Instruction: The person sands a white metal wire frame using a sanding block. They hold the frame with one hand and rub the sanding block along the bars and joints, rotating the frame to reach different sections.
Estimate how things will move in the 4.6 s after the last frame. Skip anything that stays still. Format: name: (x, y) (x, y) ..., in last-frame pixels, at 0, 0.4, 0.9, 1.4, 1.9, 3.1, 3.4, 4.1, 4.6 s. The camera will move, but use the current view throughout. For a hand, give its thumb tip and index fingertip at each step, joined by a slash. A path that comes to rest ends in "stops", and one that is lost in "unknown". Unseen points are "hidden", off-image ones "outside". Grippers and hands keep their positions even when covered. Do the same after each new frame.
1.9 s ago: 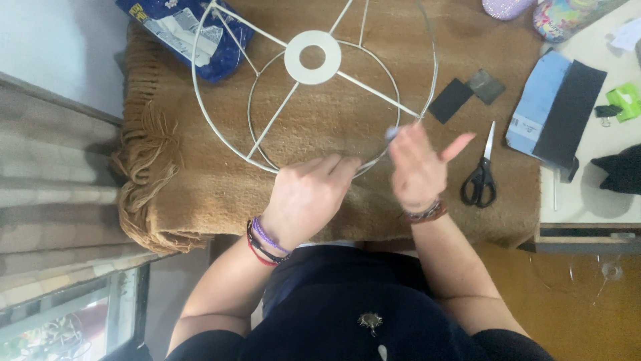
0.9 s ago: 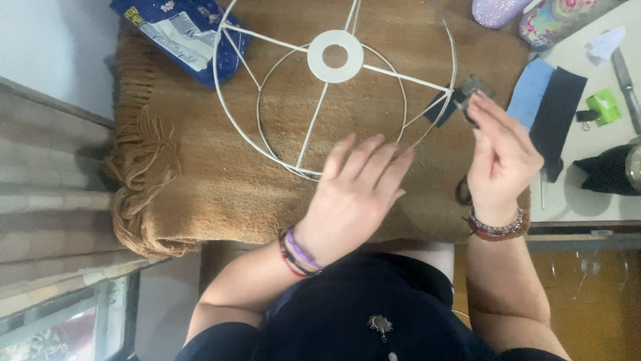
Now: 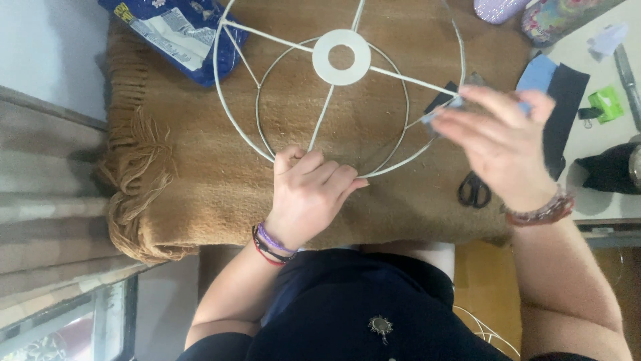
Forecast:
white wire lampshade frame: (340, 58) (341, 59) (341, 58) (342, 59) (341, 59) (357, 58) (367, 56) (373, 57) (367, 57)
small blue-backed sandpaper piece: (439, 117) (403, 153) (389, 164) (410, 140) (409, 137) (487, 121) (493, 102) (466, 108) (436, 137)
left hand: (368, 174)/(344, 184) (362, 182)/(345, 182) (362, 179)/(347, 180) (363, 179)/(346, 181) (361, 180)/(346, 180) (377, 194)/(359, 181) (387, 185)/(371, 172) (379, 181)/(364, 169) (374, 189)/(357, 175)
right hand: (448, 127)/(427, 130) (431, 152)/(409, 154) (422, 162)/(402, 161) (431, 156)/(413, 147) (424, 154)/(407, 147) (494, 139)/(481, 126) (505, 115)/(490, 107) (480, 128)/(457, 116) (454, 155)/(437, 137)

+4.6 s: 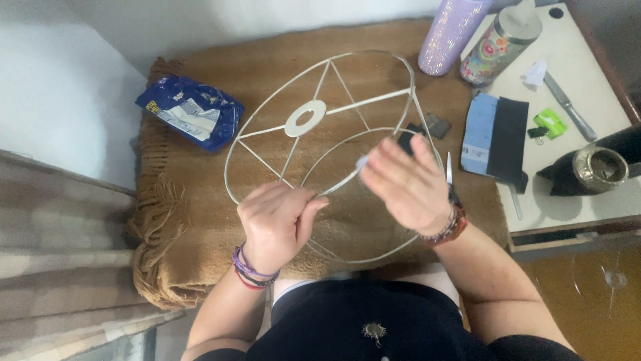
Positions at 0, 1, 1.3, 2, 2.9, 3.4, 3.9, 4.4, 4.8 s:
white wire lampshade frame: (306, 118) (321, 130) (327, 128) (340, 138) (306, 107) (322, 115) (377, 146) (371, 151) (361, 143)
small blue-backed sandpaper piece: (364, 164) (366, 196) (371, 198) (414, 194) (366, 153) (371, 172) (366, 215) (366, 213) (344, 226)
left hand: (324, 206)/(314, 199) (361, 213)/(348, 206) (367, 215)/(355, 209) (332, 174)/(308, 127) (324, 170)/(321, 145) (289, 182)/(216, 157) (333, 204)/(353, 181) (321, 210)/(356, 189) (308, 205)/(349, 183)
right hand: (380, 176)/(364, 165) (394, 199)/(371, 191) (393, 210)/(374, 206) (426, 189)/(415, 195) (376, 154)/(365, 147) (380, 171)/(370, 168) (371, 221)/(365, 216) (374, 225)/(361, 217) (359, 234)/(345, 228)

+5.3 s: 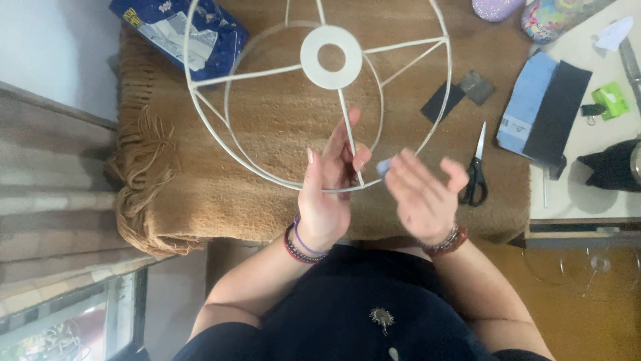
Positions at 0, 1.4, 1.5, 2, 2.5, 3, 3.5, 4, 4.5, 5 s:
white wire lampshade frame: (332, 58) (318, 75) (316, 76) (334, 77) (381, 76) (410, 85) (399, 79) (380, 70) (389, 68) (380, 65)
small blue-backed sandpaper piece: (386, 166) (437, 153) (441, 157) (388, 205) (416, 203) (413, 193) (414, 191) (416, 188) (401, 199) (440, 177)
left hand: (311, 154)/(357, 115) (312, 158)/(342, 116) (312, 158)/(340, 116) (345, 174)/(354, 126) (379, 189)/(390, 136) (384, 199)/(407, 143) (376, 199)/(399, 142) (365, 198)/(387, 140) (366, 198)/(392, 138) (361, 193)/(387, 135)
right hand: (398, 181)/(383, 172) (436, 160)/(442, 135) (438, 163)/(452, 131) (399, 191)/(391, 189) (429, 201)/(414, 190) (429, 191)/(411, 179) (422, 198)/(409, 189) (424, 193)/(410, 182) (413, 195)/(402, 186) (449, 176)/(429, 172)

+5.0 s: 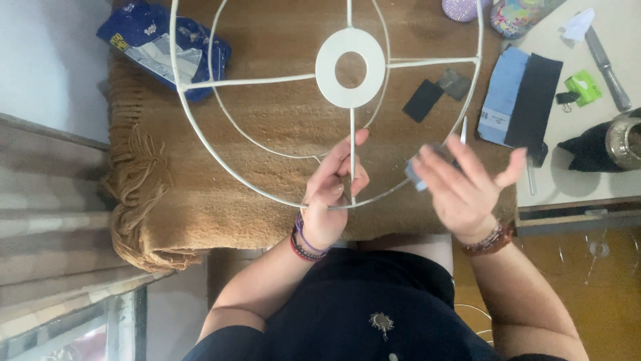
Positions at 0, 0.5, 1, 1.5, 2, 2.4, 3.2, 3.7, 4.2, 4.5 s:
white wire lampshade frame: (350, 68) (352, 61) (352, 62) (341, 111) (302, 117) (304, 112) (295, 115) (286, 110) (289, 106) (292, 106)
small blue-backed sandpaper piece: (419, 170) (449, 164) (429, 169) (445, 169) (407, 158) (356, 213) (393, 167) (387, 161) (382, 168) (393, 163)
left hand: (342, 191)/(364, 134) (341, 149)/(362, 107) (347, 174)/(338, 166) (377, 196)/(380, 177) (338, 218)/(345, 204) (333, 225)/(336, 212) (329, 223)/(332, 205) (320, 216)/(324, 200) stops
right hand: (427, 169)/(408, 167) (457, 169)/(448, 155) (436, 172)/(433, 160) (468, 173)/(451, 163) (402, 176)/(384, 168) (368, 203)/(357, 197) (403, 181)/(379, 171) (384, 175)/(375, 169) (395, 164)/(378, 158) (396, 162)/(387, 156)

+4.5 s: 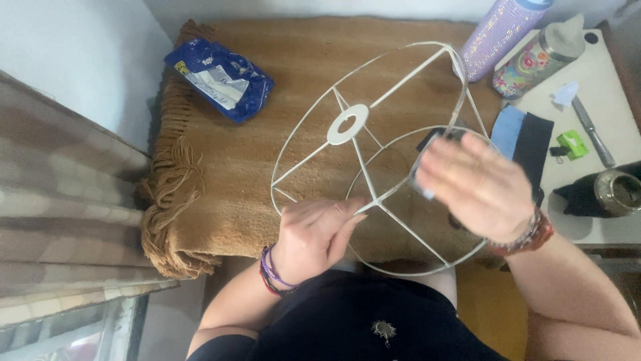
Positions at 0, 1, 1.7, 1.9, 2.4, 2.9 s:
white wire lampshade frame: (348, 124) (366, 92) (369, 110) stops
small blue-backed sandpaper piece: (420, 179) (409, 177) (401, 202) (414, 195) (436, 175) (422, 190)
left hand: (361, 218)/(364, 204) (379, 184)/(373, 181) (382, 205)/(371, 204) (380, 203)/(370, 203) (381, 203)/(371, 202) (380, 199)/(367, 207)
right hand: (421, 180)/(417, 172) (413, 178)/(403, 173) (416, 203)/(399, 198) (425, 191)/(411, 189) (444, 183)/(430, 178) (430, 190)/(422, 188)

